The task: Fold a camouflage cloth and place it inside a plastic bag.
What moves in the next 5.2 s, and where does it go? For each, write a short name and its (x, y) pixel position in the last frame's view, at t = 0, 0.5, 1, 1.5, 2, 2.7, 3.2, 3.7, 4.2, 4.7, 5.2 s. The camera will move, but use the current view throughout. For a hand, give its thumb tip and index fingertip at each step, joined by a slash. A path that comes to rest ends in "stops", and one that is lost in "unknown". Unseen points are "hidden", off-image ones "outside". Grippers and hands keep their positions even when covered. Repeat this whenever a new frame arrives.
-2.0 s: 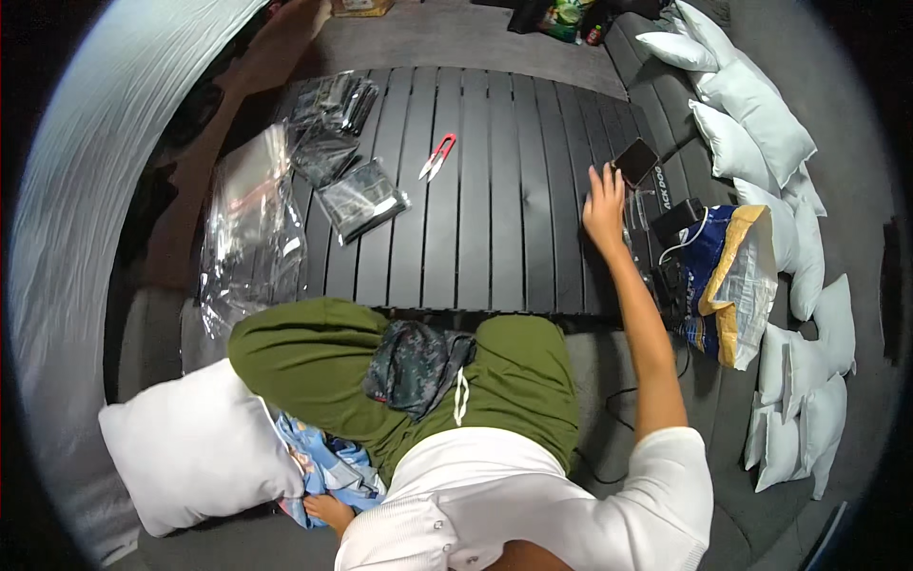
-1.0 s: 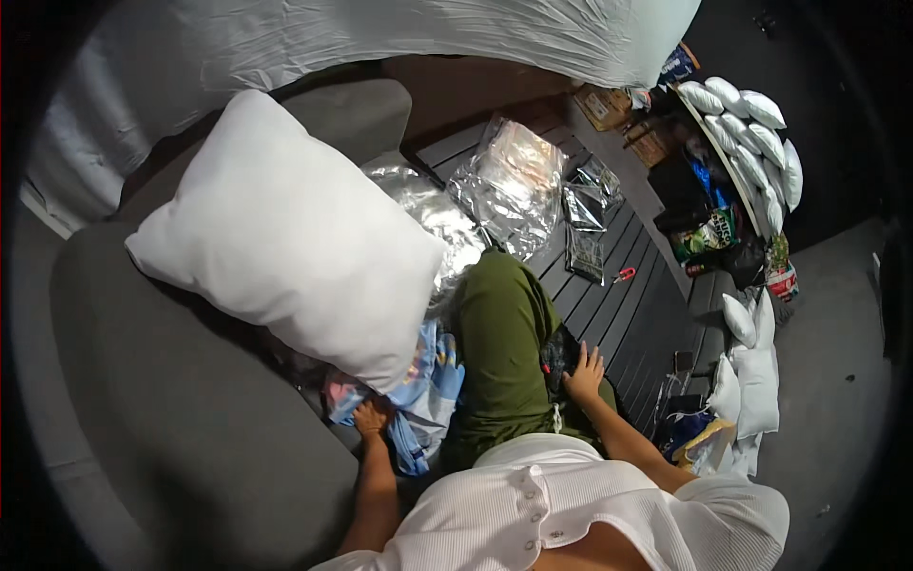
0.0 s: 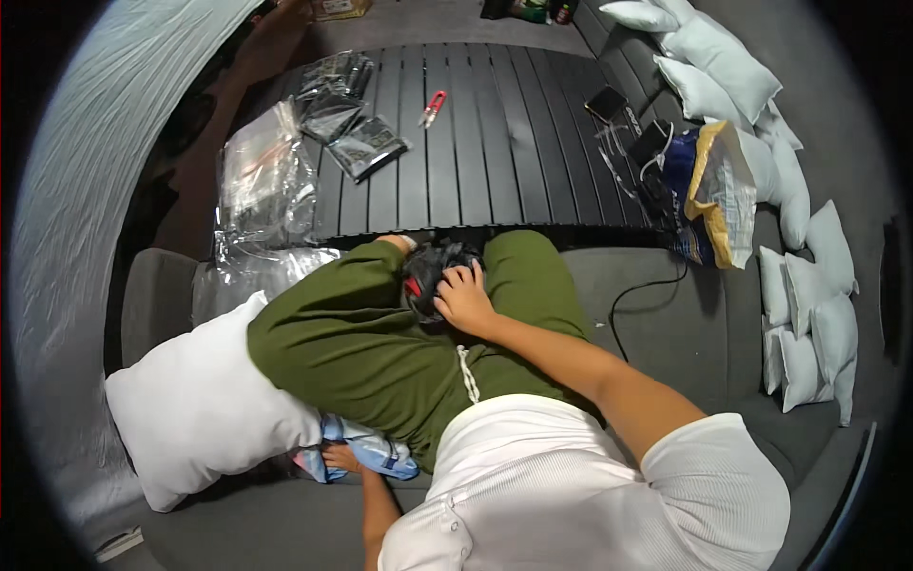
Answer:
camouflage cloth with red patch: (432, 276) (495, 269) (471, 281) (483, 263) (480, 256) (475, 247) (470, 229) (477, 212) (479, 209) (475, 211) (470, 196)
left hand: (343, 528)/(317, 521) (363, 440)/(335, 437) (359, 436)/(339, 426) (479, 316)/(461, 275) (400, 266)/(389, 274) (362, 286)/(355, 270) (379, 273)/(354, 257) (344, 237)/(354, 249) (358, 271)/(346, 251) (375, 249)/(357, 226) (342, 227)/(336, 215)
right hand: (443, 300)/(448, 287) (498, 250)/(500, 268) (479, 307)/(468, 265) (504, 246)/(486, 253) (559, 228)/(558, 213) (585, 225)/(587, 216) (587, 189)/(582, 187) (584, 219)/(589, 217) (587, 203)/(589, 205) (583, 197)/(587, 178) (606, 165)/(606, 153)

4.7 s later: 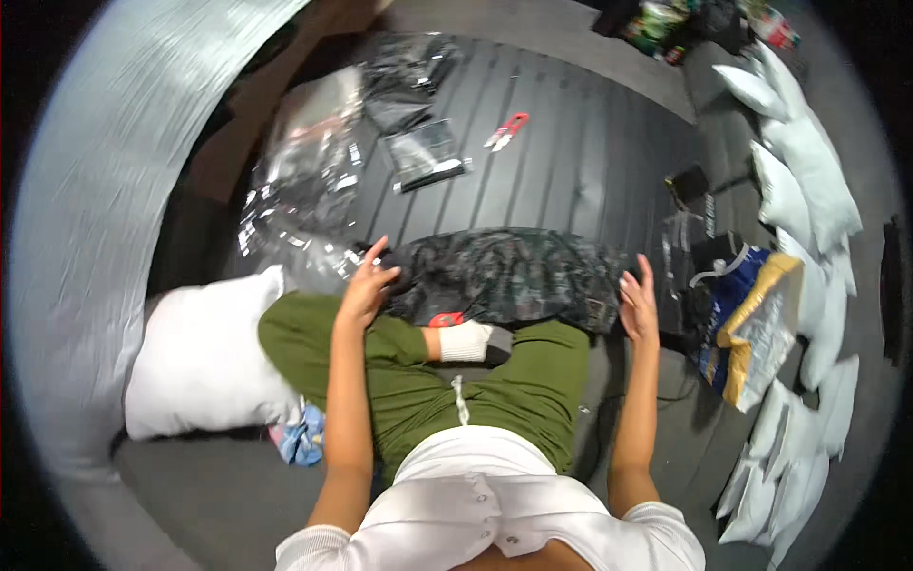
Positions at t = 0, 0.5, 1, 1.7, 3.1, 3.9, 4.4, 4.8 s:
camouflage cloth with red patch: (502, 278) (507, 273) (500, 258) (503, 257) (511, 240) (523, 227) (531, 223) (534, 230)
left hand: (394, 272)/(383, 239) (362, 253)/(360, 232) (380, 239)/(372, 221) (396, 253)/(395, 237) (400, 243)/(388, 229) (405, 227)/(403, 222) (403, 197)/(404, 198) (403, 203)/(403, 207)
right hand: (620, 280)/(633, 257) (657, 252)/(662, 237) (620, 228)/(622, 216) (615, 227)/(616, 214) (629, 269)/(629, 258) (633, 268)/(632, 258) (666, 235)/(664, 229) (668, 256)/(668, 248)

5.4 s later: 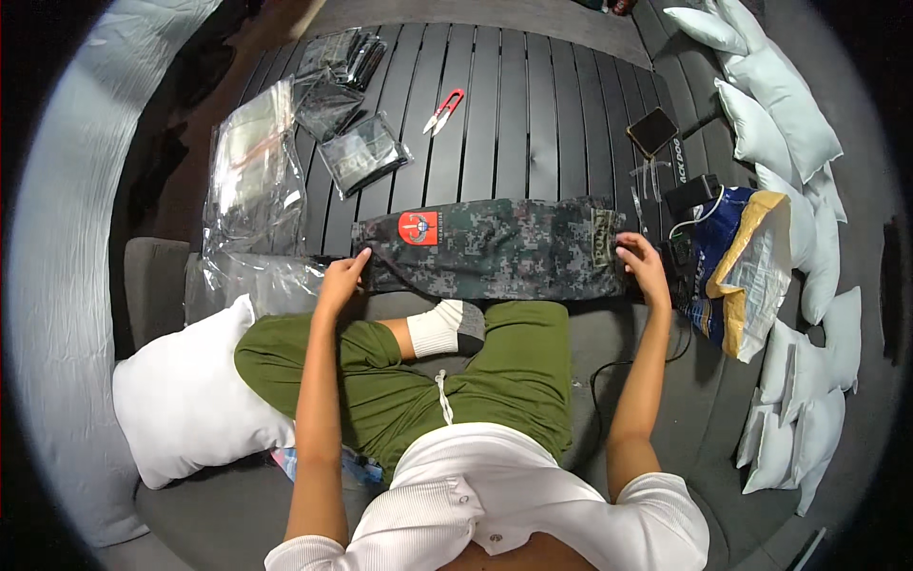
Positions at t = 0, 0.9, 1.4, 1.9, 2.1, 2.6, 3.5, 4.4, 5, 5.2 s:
camouflage cloth with red patch: (492, 250) (493, 273) (494, 278) (510, 283) (506, 284) (506, 287) (504, 286) (503, 280) (471, 317) (463, 333)
folded camouflage cloth in clear packet: (364, 154) (364, 154) (364, 154) (364, 154) (364, 154) (364, 154) (346, 90) (329, 108) stops
folded camouflage cloth in clear packet: (328, 108) (328, 108) (328, 108) (328, 108) (325, 105) (314, 79) hidden hidden hidden hidden
left hand: (369, 254)/(361, 276) (377, 266)/(374, 274) (364, 256)/(360, 256) (367, 155)/(331, 144) (378, 125)/(337, 108) (303, 106)/(307, 101) (332, 100)/(337, 99) (387, 281)/(374, 278) (311, 361)/(310, 305) (335, 379)/(326, 342)
right hand: (619, 252)/(619, 243) (613, 250)/(611, 239) (628, 250)/(628, 240) (622, 254)/(623, 246) (624, 256)/(627, 248) (621, 259)/(626, 251) (622, 259)/(627, 249) (625, 254)/(628, 244) (620, 282)/(619, 267) (596, 306)/(599, 299)

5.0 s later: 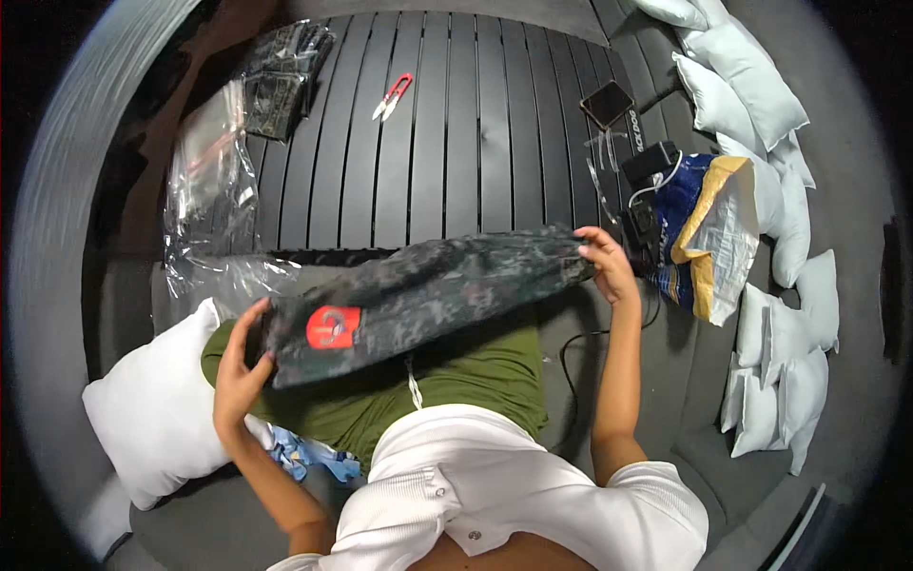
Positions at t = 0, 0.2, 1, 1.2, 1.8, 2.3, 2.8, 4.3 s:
camouflage cloth with red patch: (425, 300) (421, 318) (424, 315) (425, 315) (417, 311) (441, 253) (415, 217) (448, 94)
left hand: (272, 361)/(264, 304) (299, 378)/(287, 341) (301, 345)/(288, 309) (299, 349)/(299, 334) (244, 337)/(242, 325) (191, 294)/(182, 272) (207, 247)/(206, 228) (247, 153)/(248, 156)
right hand: (577, 252)/(574, 237) (555, 278)/(557, 270) (550, 275)/(549, 267) (558, 273)/(553, 264) (571, 273)/(569, 261) (666, 204)/(669, 185) (661, 196)/(663, 172) (622, 139)/(619, 138)

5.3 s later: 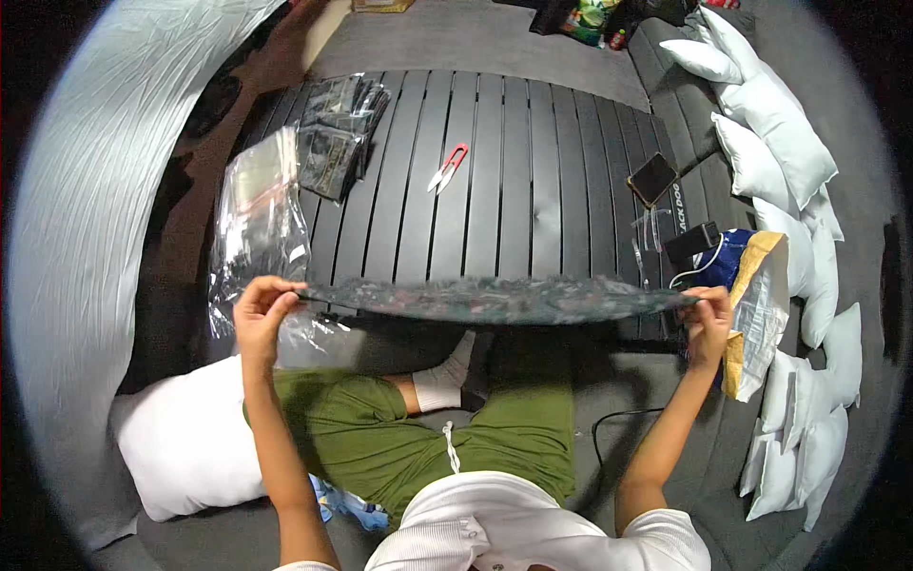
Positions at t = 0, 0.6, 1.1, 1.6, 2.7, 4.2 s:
camouflage cloth with red patch: (492, 300) (481, 216) (490, 265) stops
left hand: (294, 294)/(291, 284) (305, 204)/(312, 193) (355, 317)/(360, 306) (359, 221)/(360, 235) (353, 217)/(344, 224) (351, 292)/(351, 299)
right hand: (701, 298)/(701, 296) (687, 243)/(685, 241) (620, 316)/(617, 312) (610, 229)/(614, 236) (626, 242)/(630, 248) (618, 310)/(618, 316)

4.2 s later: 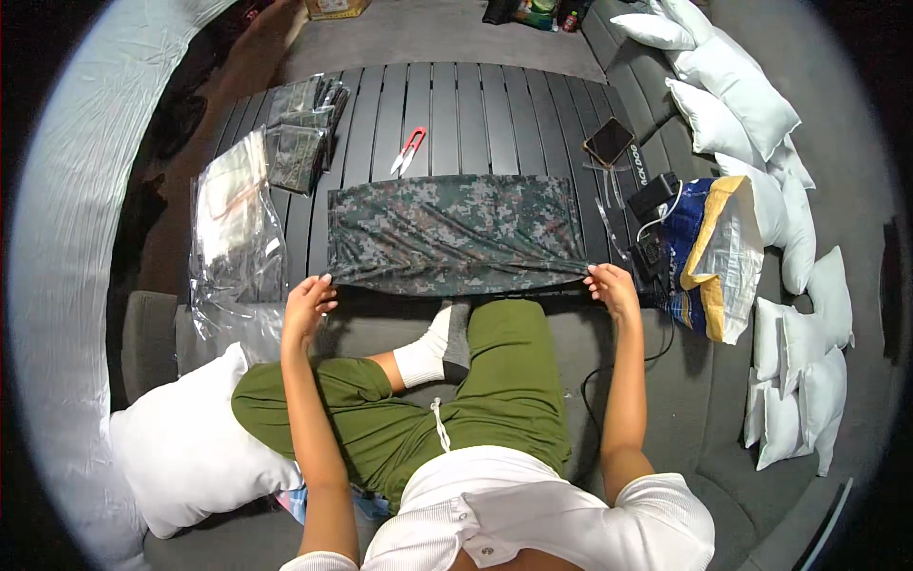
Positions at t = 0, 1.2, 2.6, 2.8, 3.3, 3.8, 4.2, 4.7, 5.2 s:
camouflage cloth with red patch: (456, 236) (463, 250) (453, 254) (457, 249) (450, 239) (444, 185) (436, 188) (440, 178) (452, 202)
left hand: (326, 278)/(326, 285) (256, 199)/(263, 207) (330, 196)/(331, 202) (317, 195)/(317, 206) (309, 199)/(308, 193) (240, 205)/(241, 190) (205, 189)/(197, 179) (279, 153)/(281, 149) (310, 251)/(311, 245)
right hand: (589, 268)/(590, 274) (646, 187)/(636, 187) (578, 199)/(577, 206) (588, 197)/(587, 210) (592, 193)/(596, 189) (639, 175)/(635, 165) (667, 158)/(667, 149) (606, 140)/(600, 139) (609, 219)/(605, 218)

